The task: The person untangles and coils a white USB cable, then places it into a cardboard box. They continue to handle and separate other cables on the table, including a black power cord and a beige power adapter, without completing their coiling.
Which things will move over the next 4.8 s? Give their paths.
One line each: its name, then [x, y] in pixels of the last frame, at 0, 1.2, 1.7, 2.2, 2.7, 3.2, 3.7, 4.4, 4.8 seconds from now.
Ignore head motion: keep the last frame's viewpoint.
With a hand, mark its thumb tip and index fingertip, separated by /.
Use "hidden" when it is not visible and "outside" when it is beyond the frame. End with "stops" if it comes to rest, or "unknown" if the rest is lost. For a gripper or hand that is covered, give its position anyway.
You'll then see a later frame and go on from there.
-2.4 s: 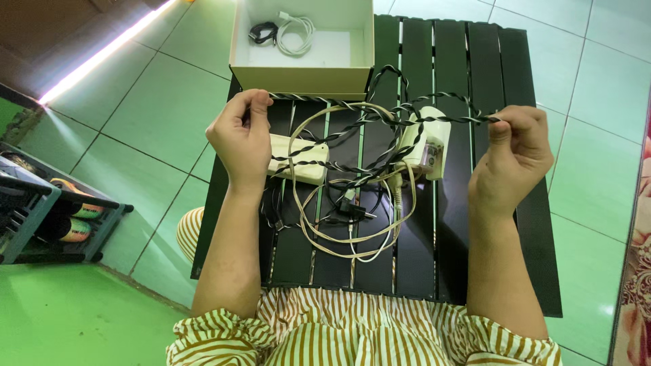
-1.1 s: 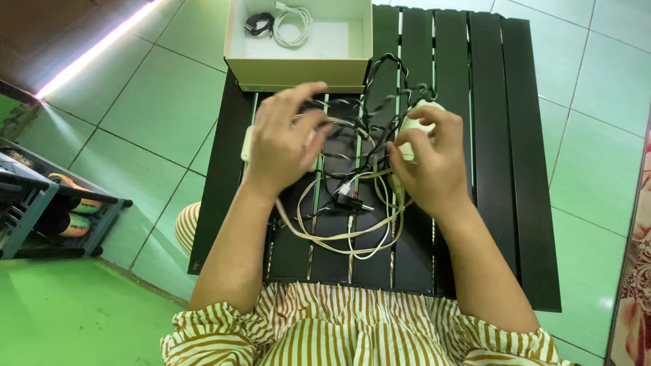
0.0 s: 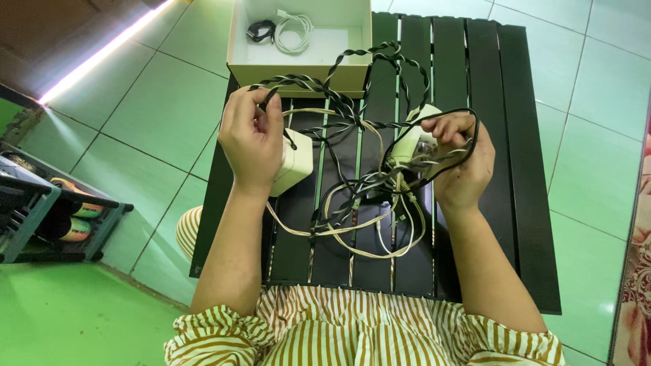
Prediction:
black and white twisted power cord: [356, 117] [354, 135] [360, 135] [359, 131] [364, 127] [367, 144] [366, 147] [371, 141] [370, 139]
cream rectangular power strip: [290, 163] [308, 173] [309, 183] [317, 179] [327, 178] [334, 191] [333, 191] [318, 179] [319, 175]
left hand: [276, 96]/[266, 99] [323, 129]/[308, 113] [300, 121]/[296, 103] [252, 102]/[286, 87] [253, 107]/[262, 102] [351, 149]/[343, 129] [351, 147]/[348, 138] [286, 107]/[280, 109] [221, 90]/[226, 83]
right hand: [457, 133]/[450, 138] [367, 161]/[377, 123] [395, 145]/[394, 137] [430, 133]/[426, 134] [440, 129]/[438, 126] [388, 152]/[389, 143] [389, 153]/[399, 129] [458, 136]/[458, 155] [507, 131]/[495, 145]

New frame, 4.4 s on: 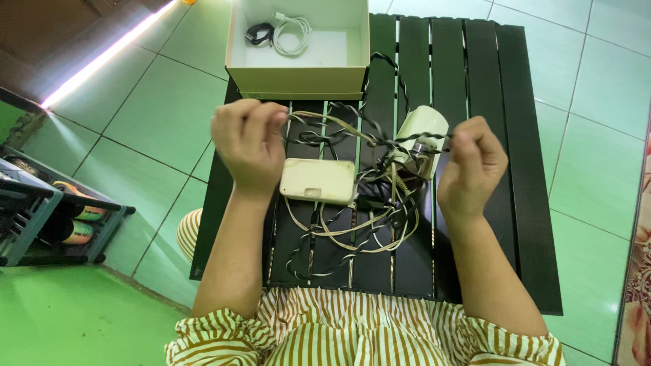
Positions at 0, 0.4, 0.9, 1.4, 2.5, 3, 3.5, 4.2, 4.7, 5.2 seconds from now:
black and white twisted power cord: [371, 142] [370, 141] [367, 148] [362, 133] [362, 155] [361, 154] [360, 153] [361, 154] [358, 147] [362, 144]
cream rounded power adapter: [420, 140] [420, 140] [420, 140] [420, 140] [450, 157] stops
white USB cable: [390, 239] [390, 239] [390, 239] [390, 239] [390, 239] [390, 239] [383, 242] [389, 221] [392, 201] [391, 177]
left hand: [286, 109]/[280, 111] [221, 93]/[226, 85] [289, 112]/[295, 99] [359, 218]/[381, 199] [305, 138]/[302, 141] [335, 183]/[324, 153] [331, 177]/[319, 150] [324, 175]/[318, 148] [323, 173]/[307, 159] [333, 156]/[314, 142]
right hand: [458, 137]/[458, 156] [507, 132]/[495, 146] [441, 128]/[448, 146] [389, 159]/[388, 139] [381, 160]/[387, 158] [378, 178]/[380, 174] [380, 179]/[383, 173] [393, 163]/[391, 159] [406, 142]/[410, 141] [397, 156]/[405, 155]

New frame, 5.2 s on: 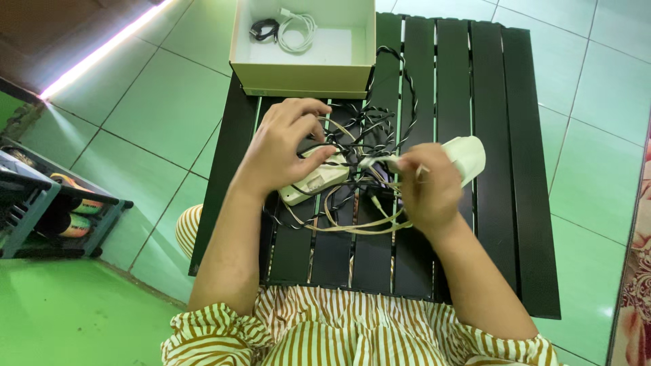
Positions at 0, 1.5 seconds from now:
white USB cable: [395, 178] [349, 133]
left hand: [335, 156]/[317, 141] [269, 108]/[258, 65]
right hand: [399, 157]/[408, 156] [385, 156]/[390, 150]

